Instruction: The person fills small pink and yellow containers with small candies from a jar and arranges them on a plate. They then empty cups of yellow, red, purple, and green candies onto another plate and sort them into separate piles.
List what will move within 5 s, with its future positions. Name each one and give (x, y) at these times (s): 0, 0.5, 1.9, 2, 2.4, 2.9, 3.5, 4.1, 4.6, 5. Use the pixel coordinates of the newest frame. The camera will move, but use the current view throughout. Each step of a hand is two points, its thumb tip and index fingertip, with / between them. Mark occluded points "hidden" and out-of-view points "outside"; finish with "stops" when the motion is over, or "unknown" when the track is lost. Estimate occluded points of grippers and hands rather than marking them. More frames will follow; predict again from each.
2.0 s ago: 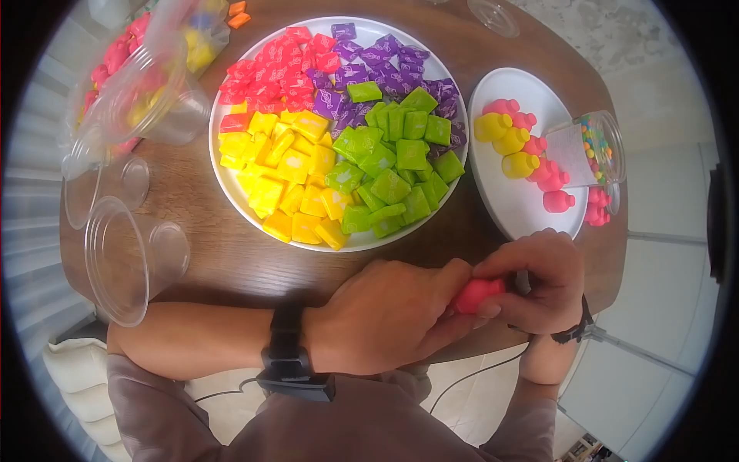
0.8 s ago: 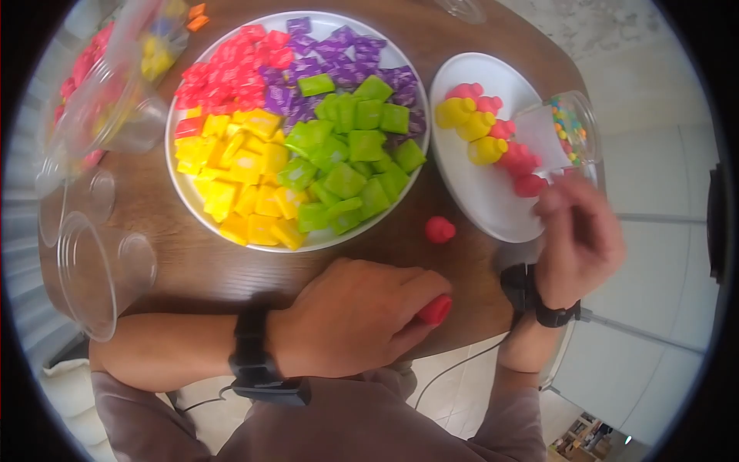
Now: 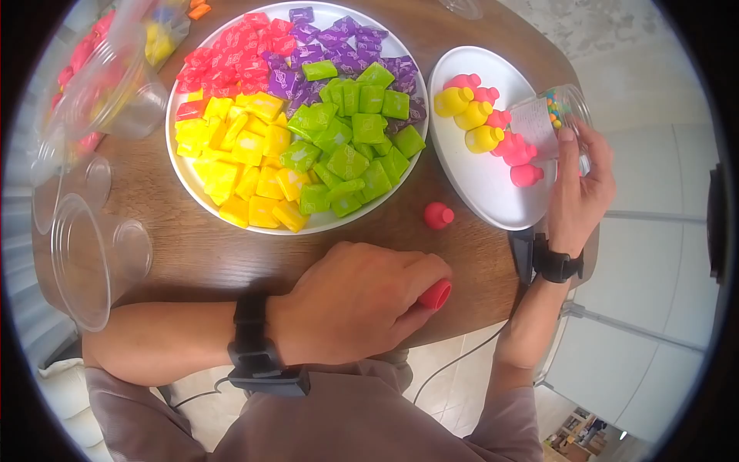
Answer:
pink mini bottle body: (434, 295) (436, 294) (440, 289) (441, 285) stops
pink mini bottle cap: (438, 216) (438, 216) (478, 221) (497, 255) (457, 275) stops
left hand: (427, 307)/(440, 283) (426, 307)/(437, 282) (434, 310)/(435, 286) (439, 305)/(427, 286) (442, 306)/(437, 267) (439, 304)/(432, 270) (432, 304)/(427, 276) stops
right hand: (566, 131)/(570, 122) (583, 132)/(584, 121) (477, 225)/(485, 201) (487, 259)/(500, 226) (475, 282)/(469, 265) (463, 287)/(464, 261) (455, 297)/(460, 272) (450, 282)/(468, 262) (449, 296)/(466, 274) (446, 294)/(467, 268)

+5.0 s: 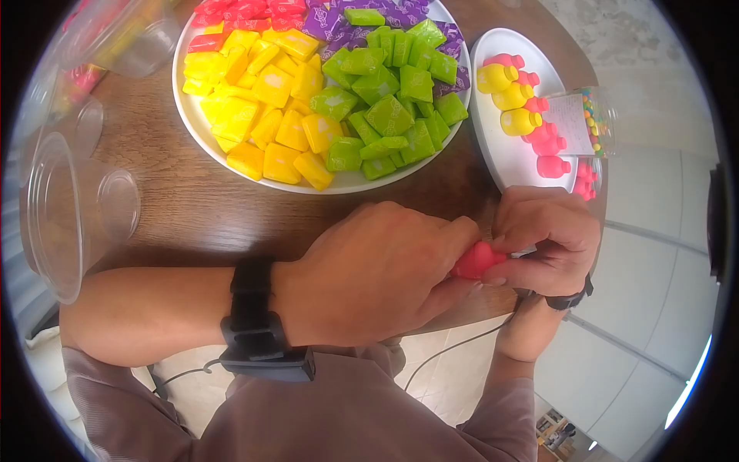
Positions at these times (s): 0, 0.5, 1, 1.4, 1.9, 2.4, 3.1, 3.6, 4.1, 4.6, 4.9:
pink mini bottle body: (464, 264) (462, 266) (463, 264) (463, 263) (468, 254) (466, 246) (464, 242) (465, 244) (466, 246) (471, 237) (481, 232)
pink mini bottle cap: (484, 258) (479, 261) (484, 254) (482, 255) (490, 248) (487, 238) (489, 238) (487, 236) (487, 239) (491, 231) (502, 227)
left hand: (459, 288)/(452, 258) (453, 287)/(449, 259) (458, 288)/(451, 258) (457, 285)/(450, 257) (470, 280)/(459, 247) (476, 272)/(463, 239) (473, 267)/(471, 228) (465, 269)/(468, 228) (463, 271)/(463, 233) (475, 263)/(473, 222) (481, 267)/(475, 224)
right hand: (477, 278)/(503, 252) (477, 285)/(496, 265) (480, 267)/(500, 247) (476, 255)/(505, 246) (475, 267)/(496, 232) (482, 245)/(511, 242) (476, 220)/(507, 231) (470, 248)/(500, 227) (471, 247)/(499, 230) (480, 241)/(495, 214) (502, 220)/(515, 213)

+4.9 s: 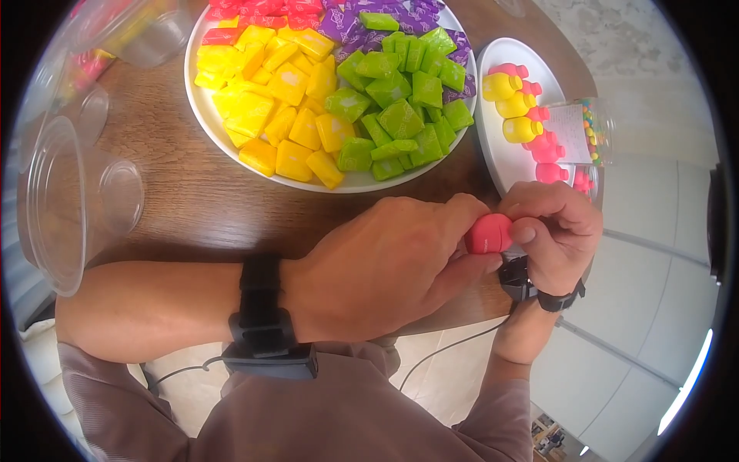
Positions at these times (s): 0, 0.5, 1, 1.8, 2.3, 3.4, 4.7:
left hand: (482, 269)/(477, 227) (488, 278)/(465, 252) (477, 263)/(475, 218) (481, 267)/(469, 224) (482, 266)/(471, 227) (489, 267)/(473, 222) (482, 279)/(463, 236)
right hand: (503, 225)/(516, 218) (505, 243)/(523, 233) (500, 209)/(511, 215) (496, 215)/(508, 216) (501, 220)/(515, 218) (502, 213)/(513, 218) (502, 222)/(519, 221)

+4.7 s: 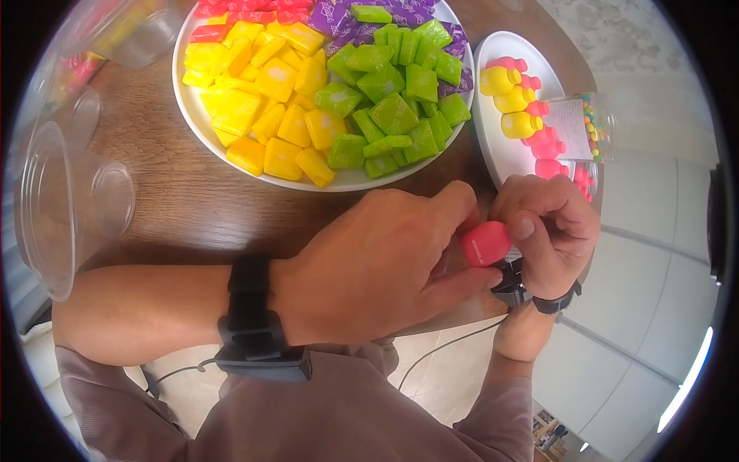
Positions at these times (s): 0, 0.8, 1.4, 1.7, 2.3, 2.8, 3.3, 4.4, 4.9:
pink mini bottle body: (483, 245) (478, 246) (476, 248) (481, 243) (483, 242) (478, 254) (476, 249) (468, 261) (467, 258)
pink mini bottle cap: (501, 237) (498, 239) (496, 242) (501, 236) (502, 234) (496, 246) (494, 242) (483, 249) (481, 246)
left hand: (480, 279)/(460, 235) (481, 283)/(459, 244) (475, 282)/(455, 244) (482, 283)/(460, 246) (484, 284)/(462, 243) (482, 287)/(454, 248) (479, 278)/(453, 251) (474, 289)/(446, 256) (469, 285)/(445, 254)
right hand: (501, 219)/(519, 218) (497, 218)/(513, 218) (495, 224)/(511, 223) (502, 217)/(518, 218) (503, 214)/(521, 216) (496, 224)/(514, 226) (491, 219)/(511, 218) (478, 235)/(498, 233) (475, 225)/(496, 229)

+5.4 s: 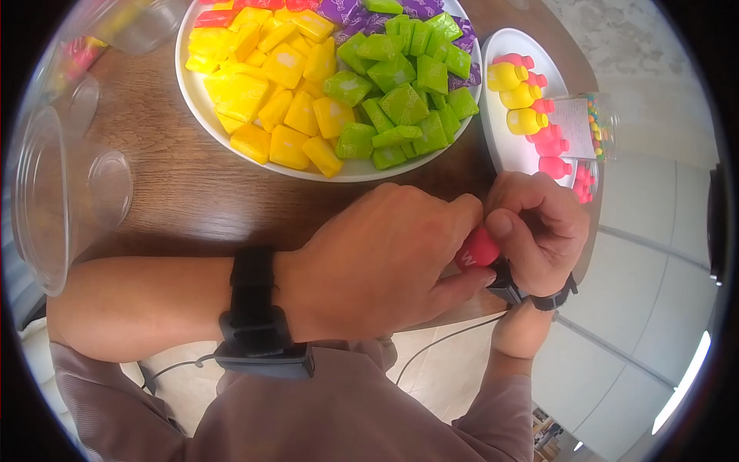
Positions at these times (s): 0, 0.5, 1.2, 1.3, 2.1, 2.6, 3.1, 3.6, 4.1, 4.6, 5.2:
pink mini bottle body: (476, 251) (475, 252) (476, 257) (475, 258) (479, 246) (473, 242) (475, 240) (470, 244) (544, 251) (643, 189) (570, 209)
pink mini bottle cap: (487, 240) (486, 243) hidden hidden (493, 237) (491, 236) (500, 236) (492, 241) (571, 245) (649, 201) (580, 213)
left hand: (477, 278)/(453, 247) (471, 277)/(455, 248) (468, 283)/(454, 252) (469, 283)/(451, 251) (479, 276)/(453, 246) (476, 267)/(462, 229) (479, 265)/(463, 223) (473, 264)/(461, 224) (468, 260)/(471, 211) (460, 254)/(471, 223) (462, 257)/(468, 238)
right hand: (481, 215)/(500, 218) (472, 218)/(491, 223) (470, 222)/(492, 223) (470, 223)/(492, 224) (483, 218)/(502, 221) (482, 230)/(506, 228) (482, 242)/(499, 221) (473, 249)/(502, 240) (582, 267)/(573, 229) (663, 201)/(648, 199) (582, 204)/(580, 213)

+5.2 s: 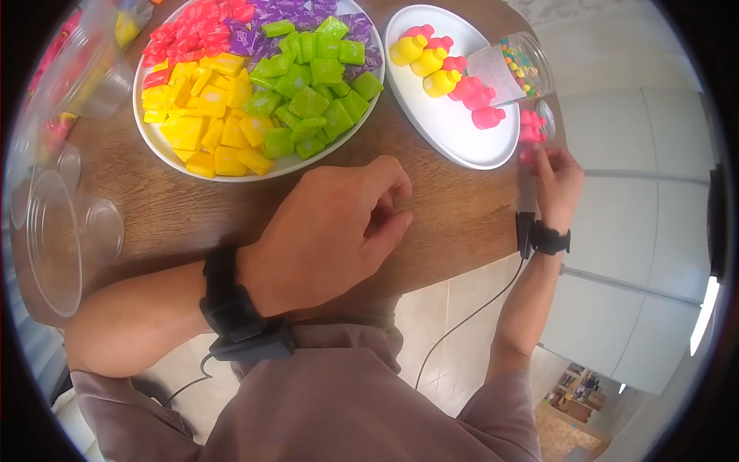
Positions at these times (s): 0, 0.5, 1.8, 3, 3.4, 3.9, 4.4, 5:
pink mini bottle body: (484, 118) (491, 117) (406, 181) (402, 231) (406, 230) (404, 230) (405, 206) (414, 213)
pink mini bottle cap: (499, 114) (506, 114) (426, 172) (398, 159) stops
small yellow candy: hidden hidden hidden hidden hidden hidden (500, 165) (421, 212)
left hand: (402, 219)/(401, 200) (403, 226)/(402, 208) (423, 217)/(396, 196) (411, 262)/(428, 221) (423, 261)/(424, 223) (421, 264)/(421, 224) (405, 237)/(415, 196) (416, 244)/(425, 208)
right hand: (537, 145)/(539, 155) (507, 114)/(513, 125) (416, 149)/(431, 151) (402, 165)/(417, 161) (575, 70)/(564, 68) (525, 63)/(526, 60) (512, 165)/(506, 154) (459, 186)/(454, 175)

